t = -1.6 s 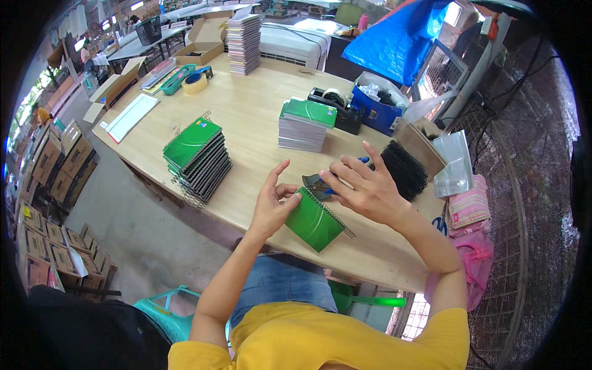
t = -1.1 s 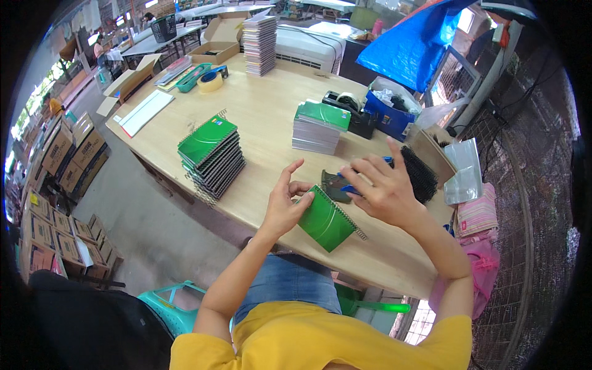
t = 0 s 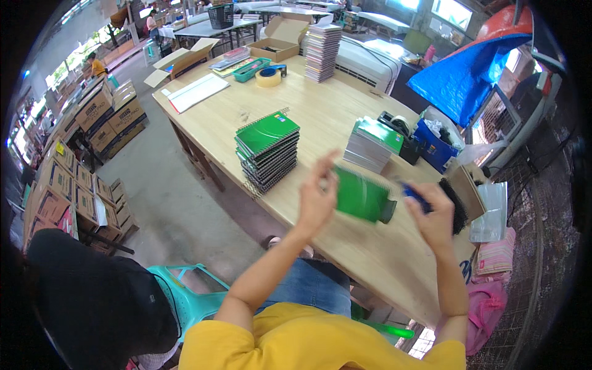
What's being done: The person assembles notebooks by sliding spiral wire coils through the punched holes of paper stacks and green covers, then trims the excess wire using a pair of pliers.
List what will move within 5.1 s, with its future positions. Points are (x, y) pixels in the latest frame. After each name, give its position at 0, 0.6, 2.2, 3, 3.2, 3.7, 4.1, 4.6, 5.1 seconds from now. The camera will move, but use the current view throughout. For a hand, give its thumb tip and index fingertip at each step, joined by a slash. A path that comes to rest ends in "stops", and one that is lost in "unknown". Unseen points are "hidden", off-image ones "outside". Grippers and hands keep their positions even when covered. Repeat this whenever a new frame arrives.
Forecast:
green spiral notebook: (359, 194) (265, 132) stops
green-covered notebook: (381, 134) (381, 134) (393, 143) (380, 177) (368, 218) (370, 227) stops
blue-handled pliers: (413, 195) (406, 242) (410, 247) stops
black spiral wire coil: hidden hidden hidden hidden (424, 214) (406, 229) (400, 232) (398, 236) (391, 233)
left hand: (332, 177)/(331, 151) (241, 134)/(234, 118) (408, 185)/(401, 196) (352, 169)/(356, 142) (338, 215)/(347, 200) (347, 223)/(353, 215) (353, 222)/(351, 215) stops
right hand: (408, 204)/(410, 188) (403, 249)/(410, 238) (405, 149)/(398, 146) (425, 222)/(430, 216) (422, 216)/(428, 215) (410, 231)/(409, 220) (398, 231)/(397, 225) (388, 235)/(387, 228) (378, 234)/(382, 224)

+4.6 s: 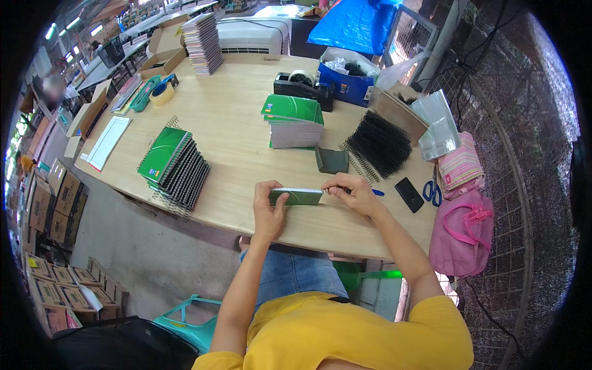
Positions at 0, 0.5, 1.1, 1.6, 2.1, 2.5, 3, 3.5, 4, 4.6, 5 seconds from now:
green-covered notebook: (297, 197) (297, 196) (295, 203) (300, 204) (304, 204) (301, 207) (294, 205) (299, 209) (305, 209) (179, 186) (167, 160)
blue-handled pliers: (376, 192) (376, 192) (376, 192) (376, 192) (376, 192) (376, 192) (352, 193) (288, 163) (283, 154) (329, 162) (345, 201)
dark green rubber pad: (332, 160) (332, 160) (330, 187) (323, 181) (306, 192) (296, 191) (293, 179) stops
black spiral wire coil: (340, 191) (332, 191) (337, 204) (347, 212) (328, 211) (310, 209) (302, 193) (308, 196) (315, 194) (225, 171) (178, 159)
left hand: (286, 194)/(279, 188) (286, 195)/(280, 189) (294, 204)/(277, 192) (301, 204)/(281, 190) (304, 204)/(286, 189) (281, 196)/(277, 186) (272, 196)/(257, 167) (282, 194)/(256, 158) (285, 193)/(253, 161) (183, 131)/(191, 125) (186, 132)/(193, 126)
right hand: (329, 194)/(325, 188) (318, 198)/(318, 187) (330, 185)/(321, 182) (326, 188)/(317, 189) (322, 187)/(314, 186) (312, 183)/(305, 179) (353, 199)/(361, 178) (314, 182)/(302, 163) (307, 173)/(299, 167) (346, 172)/(347, 158) (362, 209)/(362, 192)

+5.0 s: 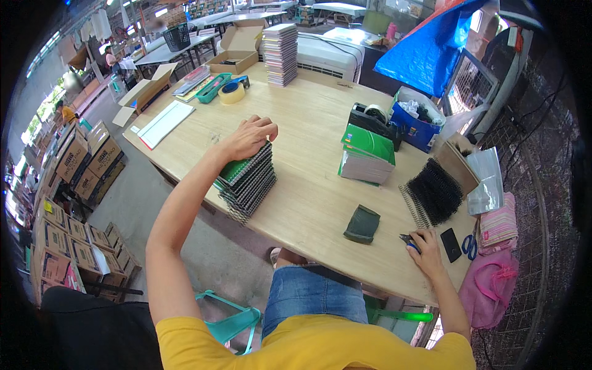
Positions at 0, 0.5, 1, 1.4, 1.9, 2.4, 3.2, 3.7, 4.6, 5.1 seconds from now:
green-covered notebook: (368, 142) (363, 142) (363, 125) (351, 226) (353, 228) (353, 228) (349, 231) (358, 232) (361, 233) (352, 235)
blue-handled pliers: (410, 242) (433, 238) (433, 238) (433, 238) (433, 238) (433, 238) (433, 238) (433, 238) (433, 238) (412, 242)
dark green rubber pad: (362, 225) (362, 225) (362, 225) (362, 225) (362, 225) (362, 225) (399, 214) (378, 226) (372, 217) (366, 220)
black spiral wire coil: hidden (407, 204) (418, 202) (396, 225) (393, 224) (387, 226) (391, 239) (391, 250) (377, 235) (360, 225)
left hand: (266, 139)/(274, 136) (350, 134)/(337, 129) (347, 126)/(343, 106) (329, 227)/(342, 212) (336, 222)/(340, 216) (335, 222)/(340, 216) (354, 231)/(338, 214) (361, 235)/(345, 216) (344, 226)/(342, 210) (336, 228)/(325, 195)
right hand: (409, 250)/(413, 235) (373, 220)/(380, 202) (418, 200)/(421, 191) (391, 226)/(390, 220) (384, 227)/(382, 221) (378, 230)/(378, 222) (398, 215)/(377, 218) (380, 224)/(374, 217) (370, 214)/(367, 211) (409, 245)/(416, 225)

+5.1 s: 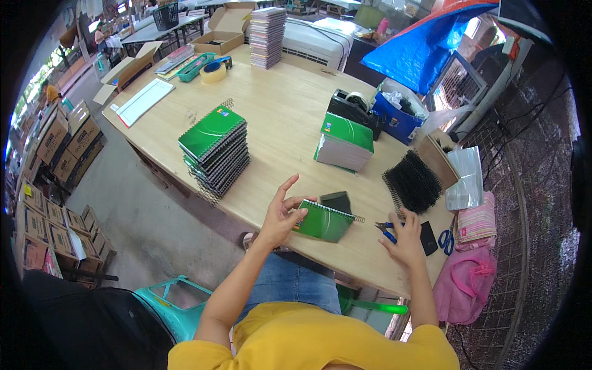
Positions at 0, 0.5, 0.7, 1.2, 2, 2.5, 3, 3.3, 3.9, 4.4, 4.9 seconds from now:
green-covered notebook: (325, 221) (336, 226) (339, 232) (339, 234) (334, 234) (333, 231) (210, 123) (211, 127) stops
green-covered notebook: (348, 131) (348, 131) (348, 131) (348, 131) (348, 131) (348, 131) (348, 131) (348, 131) (336, 123) (332, 221) (337, 223)
blue-handled pliers: (388, 230) (398, 205) (378, 215) (380, 219) (379, 222) (381, 233) (397, 224) (390, 237) (418, 233) stops
black spiral wire coil: (334, 210) (346, 216) (350, 224) (351, 225) (347, 226) (345, 221) (203, 104) (203, 114) stops
black spiral wire coil: hidden hidden hidden hidden hidden hidden hidden (389, 202) (372, 181) (379, 200) (372, 224)
left hand: (309, 212)/(298, 178) (320, 210)/(307, 173) (325, 213)/(314, 175) (326, 213)/(314, 174) (322, 213)/(310, 173) (322, 213)/(314, 174) (184, 129)/(180, 112) (186, 136)/(176, 129) (315, 110)/(305, 108) (309, 219)/(321, 204) (319, 215)/(320, 210)
right hand: (384, 234)/(392, 214) (382, 207)/(390, 190) (361, 214)/(361, 191) (360, 211)/(354, 195) (359, 210)/(354, 188) (350, 223)/(351, 214) (391, 225)/(395, 216) (389, 243)/(398, 232) (355, 192)/(362, 181) (383, 205)/(385, 198) (365, 226)/(363, 221)

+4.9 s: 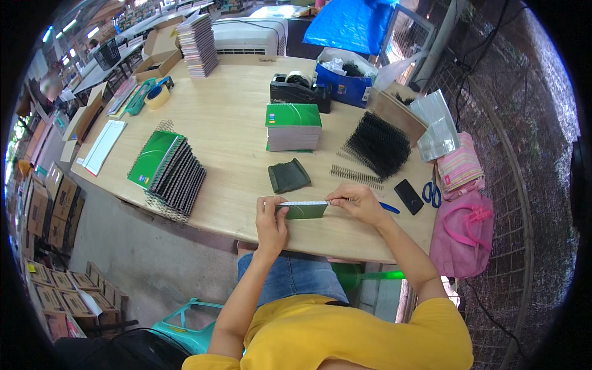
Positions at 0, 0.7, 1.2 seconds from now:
green-covered notebook: (303, 210) (301, 210) (288, 211)
black spiral wire coil: (342, 200) (335, 202) (335, 214)
left hand: (283, 207)/(282, 202) (282, 208)/(282, 203) (277, 212)/(267, 203)
right hand: (333, 205)/(329, 200) (326, 208)/(326, 199) (313, 191)/(293, 172)

